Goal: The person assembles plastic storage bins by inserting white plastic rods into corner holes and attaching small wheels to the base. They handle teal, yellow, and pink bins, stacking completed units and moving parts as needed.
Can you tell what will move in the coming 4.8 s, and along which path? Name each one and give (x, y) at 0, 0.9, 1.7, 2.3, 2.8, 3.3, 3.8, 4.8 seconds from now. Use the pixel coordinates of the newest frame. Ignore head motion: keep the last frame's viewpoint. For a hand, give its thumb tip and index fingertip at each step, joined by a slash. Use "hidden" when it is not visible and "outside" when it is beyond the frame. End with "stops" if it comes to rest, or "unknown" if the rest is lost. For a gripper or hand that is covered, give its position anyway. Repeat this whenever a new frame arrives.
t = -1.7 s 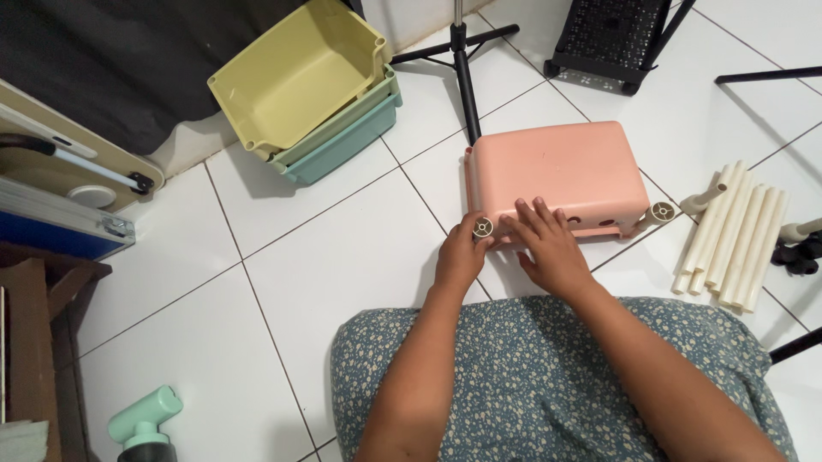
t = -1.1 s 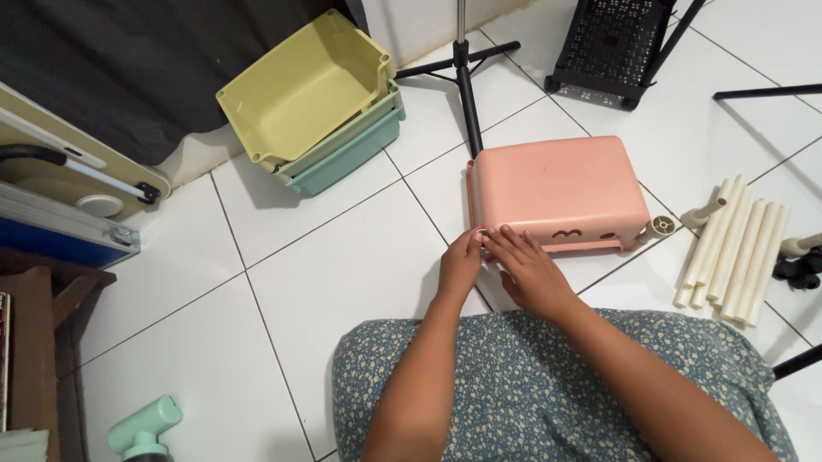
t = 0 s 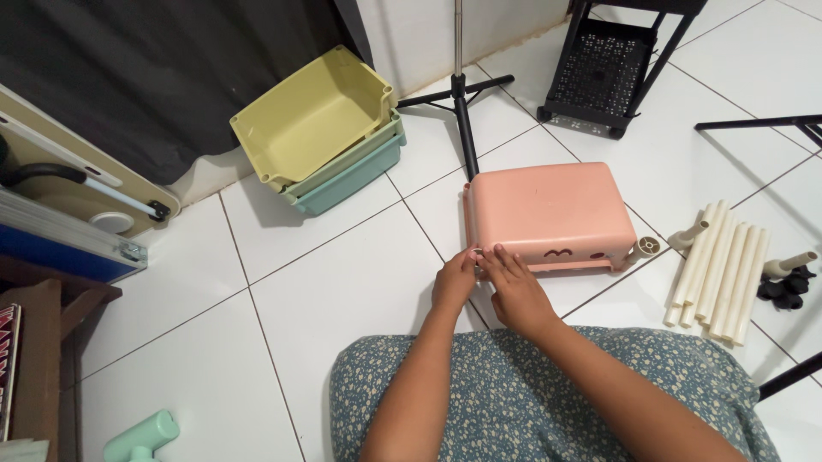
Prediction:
pink plastic bin: (548, 216) (534, 224) (515, 235) (511, 238) (476, 258) stops
cream plastic leg socket: (478, 261) (461, 260) (389, 276) stops
cream plastic leg socket: (786, 266) (786, 266) (786, 266) (786, 266) (786, 266) (786, 266) (795, 263) (581, 185)
left hand: (473, 253)/(474, 247) (454, 253)/(450, 249) (495, 268)/(491, 246) (522, 266)/(518, 243) (619, 253)/(621, 227) (706, 266)/(715, 242) (721, 269)/(733, 247) (583, 182)/(567, 171)
right hand: (504, 293)/(480, 255) (540, 254)/(544, 231) (540, 254)/(539, 236) (563, 244)/(564, 224) (708, 230)/(724, 211) (769, 264)/(797, 251) (767, 266)/(791, 253) (600, 212)/(607, 193)

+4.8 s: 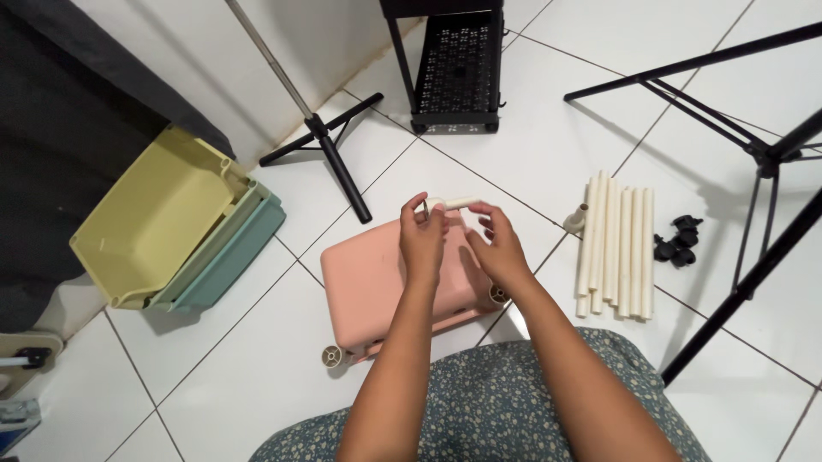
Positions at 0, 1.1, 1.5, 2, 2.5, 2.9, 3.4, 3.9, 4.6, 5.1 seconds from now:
cream plastic leg socket: (446, 205) (430, 230) (427, 238) (425, 240) (424, 238) (424, 239) (427, 241) (426, 242) (404, 192) (385, 155)
left hand: (440, 207)/(427, 196) (441, 241)/(430, 220) (437, 249)/(430, 228) (438, 248)/(430, 228) (439, 248)/(430, 229) (441, 250)/(433, 230) (443, 251)/(435, 234) (443, 255)/(435, 236) (419, 196)/(406, 189) (405, 196)/(386, 178)
right hand: (467, 230)/(472, 207) (466, 249)/(458, 234) (452, 244)/(440, 230) (446, 245)/(439, 233) (445, 244)/(440, 233) (446, 243)/(442, 236) (448, 243)/(447, 241) (448, 244)/(449, 245) (466, 227)/(463, 214) (417, 299)/(429, 252)

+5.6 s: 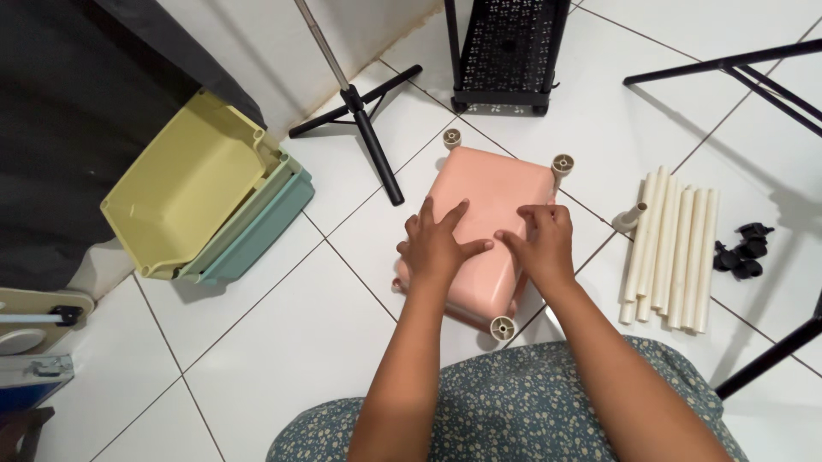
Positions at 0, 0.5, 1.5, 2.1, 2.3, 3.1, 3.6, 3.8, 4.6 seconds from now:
pink plastic bin: (482, 234) (496, 213) (499, 202) stops
cream plastic leg socket: (628, 218) (636, 211) (447, 233) (401, 257) (404, 258) (417, 264) stops
left hand: (492, 250)/(463, 206) (513, 217)/(477, 186) (427, 212)/(446, 214) (420, 253)/(400, 240) (425, 255)/(407, 243) (441, 268)/(419, 254) (429, 268)/(423, 248) (421, 257)/(424, 250) (426, 256)/(425, 254)
right hand: (499, 234)/(522, 213) (596, 218)/(613, 205) (462, 260)/(447, 239) (457, 266)/(447, 240) (457, 267)/(446, 240) (455, 266)/(445, 239) (442, 276)/(434, 243) (430, 278)/(428, 245) (425, 274)/(429, 253)

